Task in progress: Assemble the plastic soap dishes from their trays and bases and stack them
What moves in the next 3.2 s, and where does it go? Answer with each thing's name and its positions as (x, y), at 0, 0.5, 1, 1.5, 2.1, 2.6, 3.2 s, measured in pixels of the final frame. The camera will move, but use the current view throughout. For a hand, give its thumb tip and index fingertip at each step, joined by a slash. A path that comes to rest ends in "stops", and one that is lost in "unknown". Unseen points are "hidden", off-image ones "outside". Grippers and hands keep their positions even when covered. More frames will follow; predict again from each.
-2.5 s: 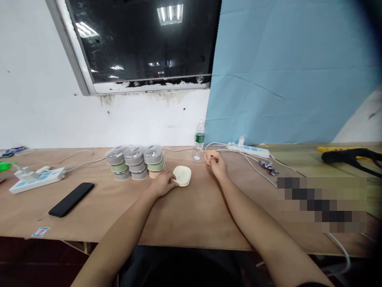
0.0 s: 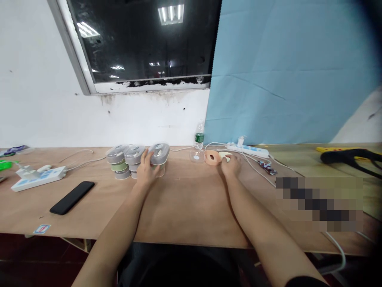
gray soap dish base: (159, 155) (177, 169) (177, 169) (178, 173) (183, 177) stops
clear soap dish lid: (159, 149) (177, 164) (177, 165) (182, 165) (190, 159) (197, 157) (197, 156)
left hand: (159, 165)/(153, 152) (175, 178)/(171, 161) (176, 179)/(164, 158) (179, 183)/(167, 161) (181, 187)/(171, 162) (181, 188)/(174, 166) (181, 189)/(176, 169)
right hand: (225, 159)/(226, 157) (184, 171)/(183, 161) (186, 168)/(186, 161) (190, 163)/(188, 163) (196, 162)/(195, 160) (203, 160)/(211, 154) (197, 164)/(196, 159)

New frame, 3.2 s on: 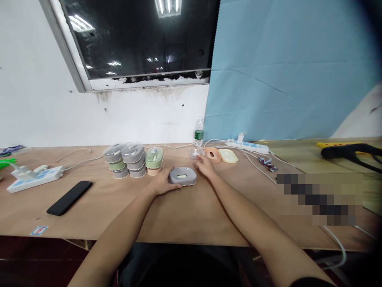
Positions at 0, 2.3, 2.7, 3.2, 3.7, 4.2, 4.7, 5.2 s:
gray soap dish base: (183, 176) hidden (212, 151) stops
left hand: (180, 187)/(175, 167) (177, 178)/(176, 170) (177, 178)/(176, 170) (177, 178)/(175, 171) (177, 179)/(175, 171) (177, 179)/(175, 171) (178, 183)/(175, 172) (178, 183)/(175, 173)

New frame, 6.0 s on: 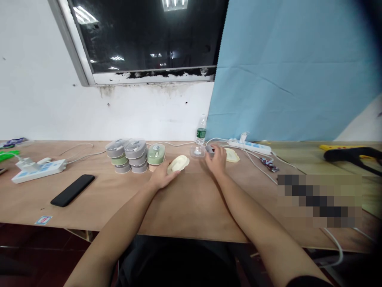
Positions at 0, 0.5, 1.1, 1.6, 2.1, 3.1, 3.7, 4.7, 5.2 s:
cream soap dish tray: (178, 164) (195, 163) (234, 153) (228, 151) (227, 152) (231, 155) stops
green soap dish base: (156, 155) (156, 155) (158, 153) (158, 154) (158, 155) (159, 155) (189, 174) (182, 170) (183, 171)
clear soap dish lid: (156, 150) (156, 150) (159, 149) (158, 150) (157, 150) (158, 150) (188, 169) (199, 152) (196, 153)
left hand: (179, 171)/(175, 161) (174, 168)/(174, 159) (162, 159)/(158, 151) (162, 163)/(156, 152) (161, 163)/(154, 151) (163, 160)/(154, 152) (188, 185)/(183, 163) (184, 179)/(176, 164) (184, 181)/(177, 166)
right hand: (207, 153)/(210, 146) (207, 153)/(206, 153) (244, 156)/(241, 159) (229, 155)/(232, 155) (223, 152)/(229, 149) (215, 154)/(215, 154) (190, 182)/(186, 167) (203, 152)/(208, 148) (194, 160)/(196, 149)

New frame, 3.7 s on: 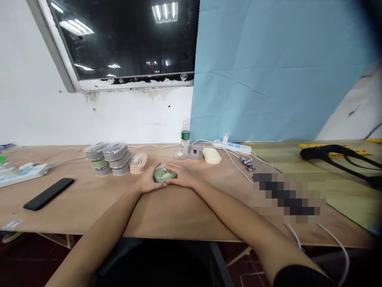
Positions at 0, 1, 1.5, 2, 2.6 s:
clear soap dish lid: (165, 170) (180, 153) (177, 154) (178, 151) (179, 151)
right hand: (166, 182)/(164, 168) (182, 153)/(189, 149) (174, 161)/(177, 151) (178, 156)/(178, 151) (180, 154)/(179, 151)

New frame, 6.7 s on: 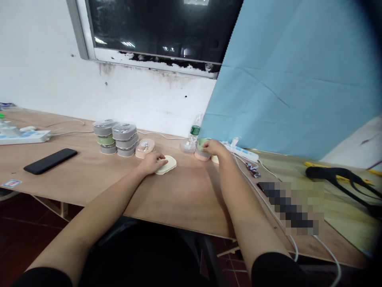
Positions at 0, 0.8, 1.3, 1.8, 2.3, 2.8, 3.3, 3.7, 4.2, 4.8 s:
cream soap dish tray: (166, 164) (168, 162) (161, 148) (204, 122) (219, 156) (219, 153) stops
peach soap dish base: (144, 149) (144, 149) (144, 149) (144, 149) (148, 148) (150, 150) (155, 152) stops
clear soap dish lid: (145, 144) (145, 144) (145, 144) (145, 144) (147, 143) (149, 145) (155, 147) (156, 136) (175, 134) (188, 144)
left hand: (167, 161)/(165, 159) (170, 171)/(167, 157) (151, 140)/(163, 140) (162, 150)/(160, 151) (155, 154)/(151, 149) (157, 155)/(148, 144) (158, 155)/(152, 146) (157, 146)/(150, 135) (162, 158)/(159, 149) (161, 160)/(155, 152)
right hand: (203, 150)/(202, 151) (203, 142)/(206, 139) (182, 143)/(172, 135) (208, 129)/(209, 128) (219, 154)/(221, 153) (220, 153)/(222, 149) (200, 129)/(200, 121) (158, 150)/(157, 145) (174, 146)/(172, 142) (187, 146)/(187, 140)

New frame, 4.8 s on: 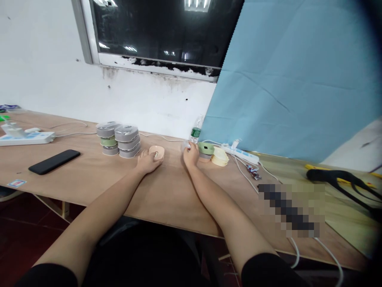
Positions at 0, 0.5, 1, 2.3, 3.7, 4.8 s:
peach soap dish base: (156, 154) (158, 149) (162, 146) (164, 149) (152, 132) (204, 144)
cream soap dish tray: hidden hidden (163, 152) (225, 146) (221, 150) hidden
left hand: (162, 161)/(157, 153) (161, 153)/(155, 151) (154, 143)/(158, 153) (161, 152)/(160, 151) (163, 151)/(162, 143) (166, 158)/(166, 156)
right hand: (188, 148)/(188, 142) (172, 154)/(170, 146) (172, 150)/(174, 148) (234, 152)/(236, 149) (162, 147)/(158, 143) (202, 144)/(201, 145)

